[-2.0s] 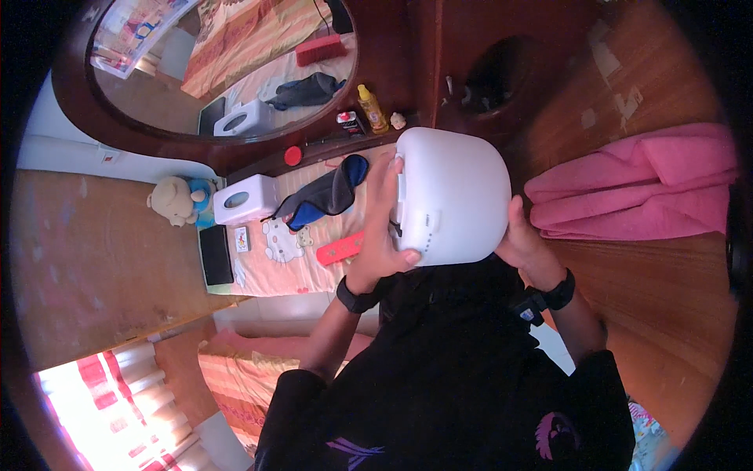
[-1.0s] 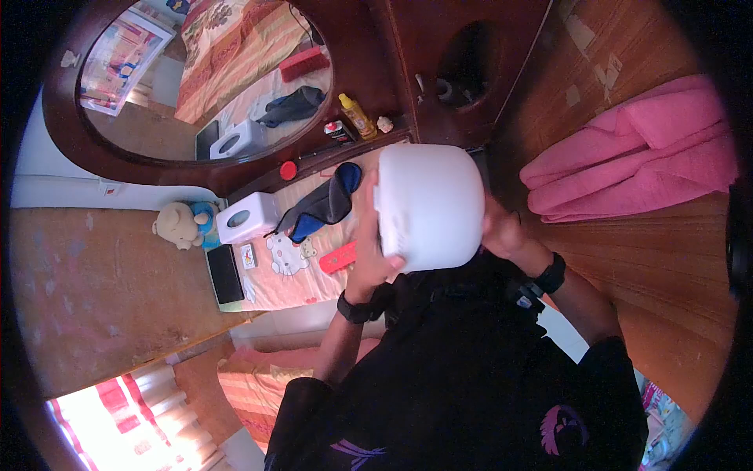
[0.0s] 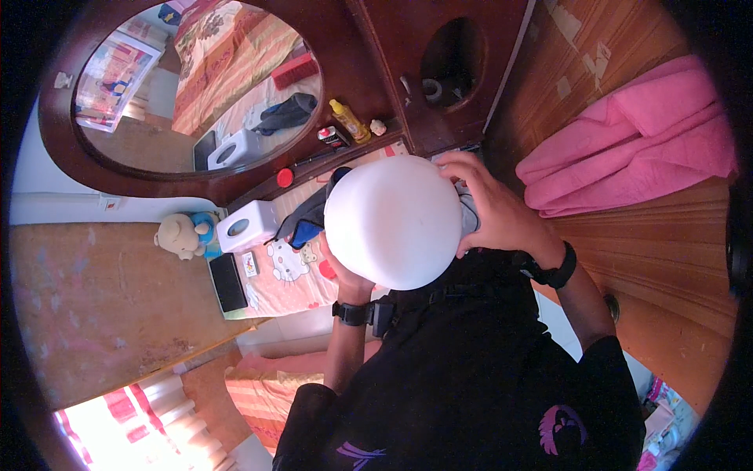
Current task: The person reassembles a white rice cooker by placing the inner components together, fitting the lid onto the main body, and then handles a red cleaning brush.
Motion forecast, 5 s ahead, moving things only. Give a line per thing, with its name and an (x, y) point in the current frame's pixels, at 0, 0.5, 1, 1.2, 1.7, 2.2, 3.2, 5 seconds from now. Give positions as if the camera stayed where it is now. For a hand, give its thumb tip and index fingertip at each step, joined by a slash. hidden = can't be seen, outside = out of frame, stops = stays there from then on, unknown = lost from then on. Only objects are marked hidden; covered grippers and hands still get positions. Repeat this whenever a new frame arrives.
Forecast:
white domed appliance cover: (394, 221) (401, 228) (409, 225) (402, 218) (403, 210) (408, 204) (441, 191) (417, 216)
white appliance base with buttons: hidden hidden hidden hidden (332, 206) (344, 215) (393, 210) (365, 232)
left hand: (315, 237)/(345, 204) (325, 244)/(350, 208) (326, 227)/(367, 201) (315, 246)/(350, 212) (317, 225)/(355, 194) (327, 231)/(361, 195) unknown
right hand: (459, 254)/(443, 174) (465, 256)/(454, 180) (468, 263)/(458, 175) (465, 267)/(455, 174) (461, 276)/(444, 159) (455, 270)/(453, 147) (512, 181)/(452, 167) (465, 230)/(439, 159)

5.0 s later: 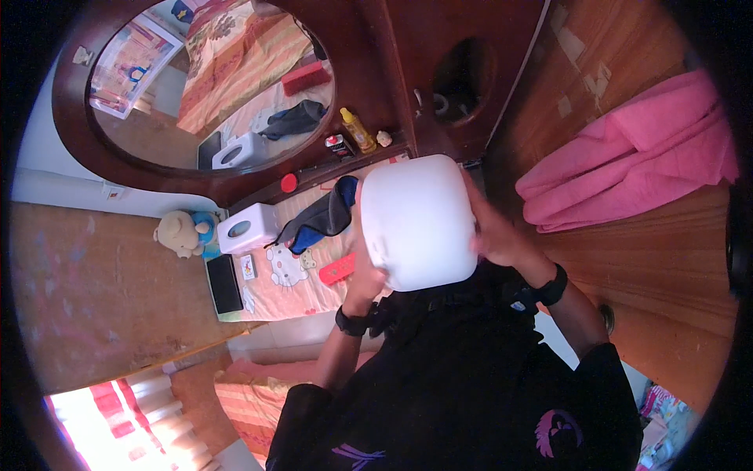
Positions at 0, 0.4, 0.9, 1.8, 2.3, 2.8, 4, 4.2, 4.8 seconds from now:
white domed appliance cover: (424, 221) (412, 219) (430, 215) (433, 219) (412, 222) (410, 219) (412, 223) (408, 224) (402, 227)
white appliance base with buttons: (373, 235) (360, 229) (381, 225) (387, 228) (357, 228) (355, 226) (362, 231) (356, 231) (346, 233)
left hand: (378, 254)/(377, 207) (355, 240)/(371, 208) (394, 262)/(370, 182) (387, 264)/(366, 185) (348, 230)/(373, 207) (348, 230)/(371, 206) (349, 237)/(376, 207) (345, 239)/(371, 210) (326, 218)/(376, 195)
right hand: (471, 234)/(447, 168) (456, 275)/(456, 162) (461, 270)/(457, 157) (479, 189)/(444, 184) (452, 286)/(439, 169) (449, 294)/(447, 164) (441, 286)/(448, 158) (443, 284)/(449, 160) (442, 289)/(421, 191)

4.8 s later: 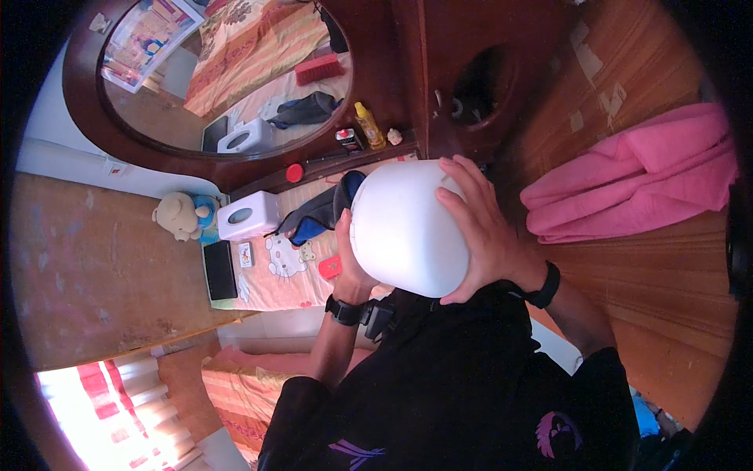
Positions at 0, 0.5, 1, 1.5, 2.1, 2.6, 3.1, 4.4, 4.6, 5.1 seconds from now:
white domed appliance cover: (412, 227) (423, 229) (450, 212) (461, 206) (462, 212) (434, 210) (438, 202) (408, 182) (413, 205) (422, 225)
white appliance base with buttons: (354, 228) (366, 223) (396, 221) (416, 215) (412, 223) (379, 215) (387, 212) (345, 199) (348, 209) (359, 218)
left hand: (334, 212)/(386, 193) (352, 212)/(395, 192) (391, 243)/(397, 191) (436, 254)/(405, 163) (429, 280)/(399, 174) (362, 212)/(400, 191) (378, 225)/(393, 182) (332, 199)/(365, 168) (331, 190)/(379, 169) (346, 192)/(402, 176)
right hand: (447, 292)/(438, 192) (442, 300)/(465, 179) (502, 249)/(480, 171) (511, 186)/(471, 178) (500, 157)/(451, 166) (463, 279)/(475, 161) (492, 256)/(481, 146) (442, 263)/(452, 155) (466, 273)/(446, 175) (459, 289)/(442, 226)

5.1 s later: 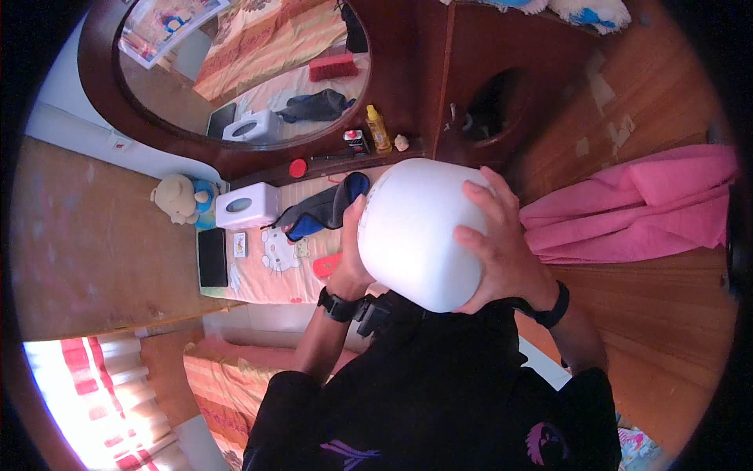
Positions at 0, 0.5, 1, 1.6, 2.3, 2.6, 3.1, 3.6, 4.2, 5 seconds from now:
white domed appliance cover: (426, 234) (472, 218) (467, 239) (459, 278) (458, 275) (461, 277) (484, 270) (475, 269) (465, 266) (461, 222)
white appliance base with buttons: (365, 221) (422, 224) (420, 242) (419, 286) (418, 280) (419, 282) (422, 280) (425, 277) (421, 274) (416, 227)
left hand: (354, 194)/(410, 184) (424, 255)/(408, 169) (426, 310)/(405, 184) (433, 333)/(415, 229) (439, 307)/(418, 220) (435, 315)/(418, 229) (422, 304)/(407, 225) (423, 298)/(411, 218) (440, 297)/(423, 210) (432, 221)/(414, 165)
right hand: (454, 301)/(447, 238) (510, 264)/(499, 187) (514, 257)/(469, 219) (501, 283)/(464, 239) (494, 286)/(458, 237) (495, 291)/(460, 235) (520, 289)/(490, 227) unknown

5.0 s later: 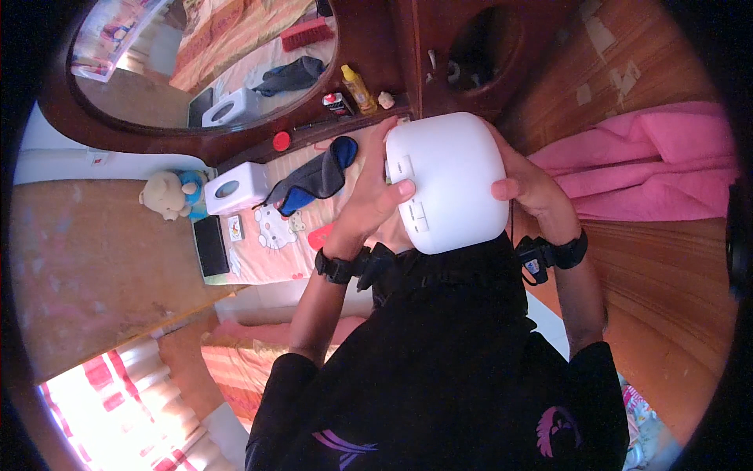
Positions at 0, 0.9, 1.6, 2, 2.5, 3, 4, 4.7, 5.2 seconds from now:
white domed appliance cover: (453, 181) (452, 189) (455, 196) (452, 196) stops
white appliance base with buttons: (402, 192) (408, 200) (412, 206) (410, 208) (402, 208) stops
left hand: (418, 184)/(396, 122) (410, 199)/(398, 154) (428, 240)/(395, 161) (425, 246)/(390, 166) (415, 230)/(383, 164) (416, 244)/(384, 165) (424, 252)/(389, 165) (417, 234)/(383, 156) (418, 237)/(380, 158)
right hand: (492, 193)/(459, 124) (479, 212)/(467, 141) (491, 216)/(462, 155) (487, 212)/(458, 159) (478, 212)/(454, 155) (475, 213)/(455, 155) (484, 211)/(456, 159) (486, 216)/(462, 156) (484, 216)/(462, 151)

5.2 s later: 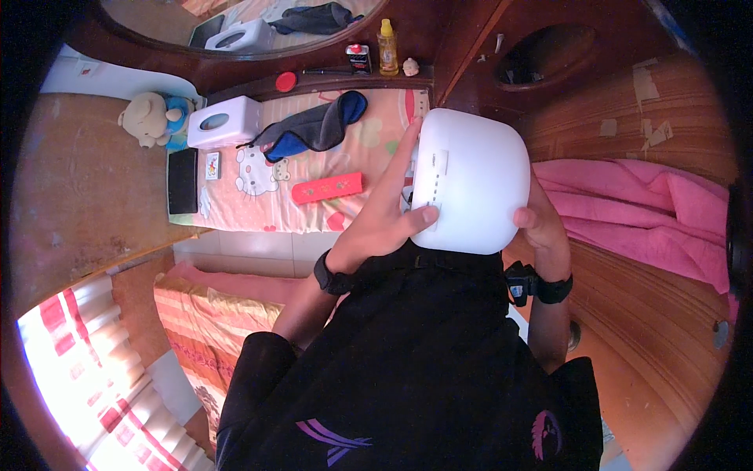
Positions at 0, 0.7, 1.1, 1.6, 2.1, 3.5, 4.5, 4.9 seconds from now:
white domed appliance cover: (478, 183) (465, 182) (452, 179) (405, 154) (332, 157) (356, 133) (398, 111) (389, 112)
white appliance base with buttons: (427, 179) (413, 183) (406, 182) (362, 148) hidden hidden hidden hidden
small pink lighter: hidden hidden hidden hidden (427, 130) (405, 141) (447, 167) (480, 147)
left hand: (439, 218)/(415, 123) (432, 196)/(413, 117) (420, 169)/(412, 127) (361, 159)/(377, 146) (306, 156)/(328, 148) (341, 138)/(349, 132) (361, 99)/(385, 98) (356, 106)/(372, 113)
right hand: (515, 215)/(494, 142) (480, 245)/(508, 130) (471, 202)/(486, 130) (400, 182)/(451, 110) (430, 190)/(441, 161) (403, 157)/(405, 153) (447, 177)/(436, 153) (478, 151)/(471, 153)

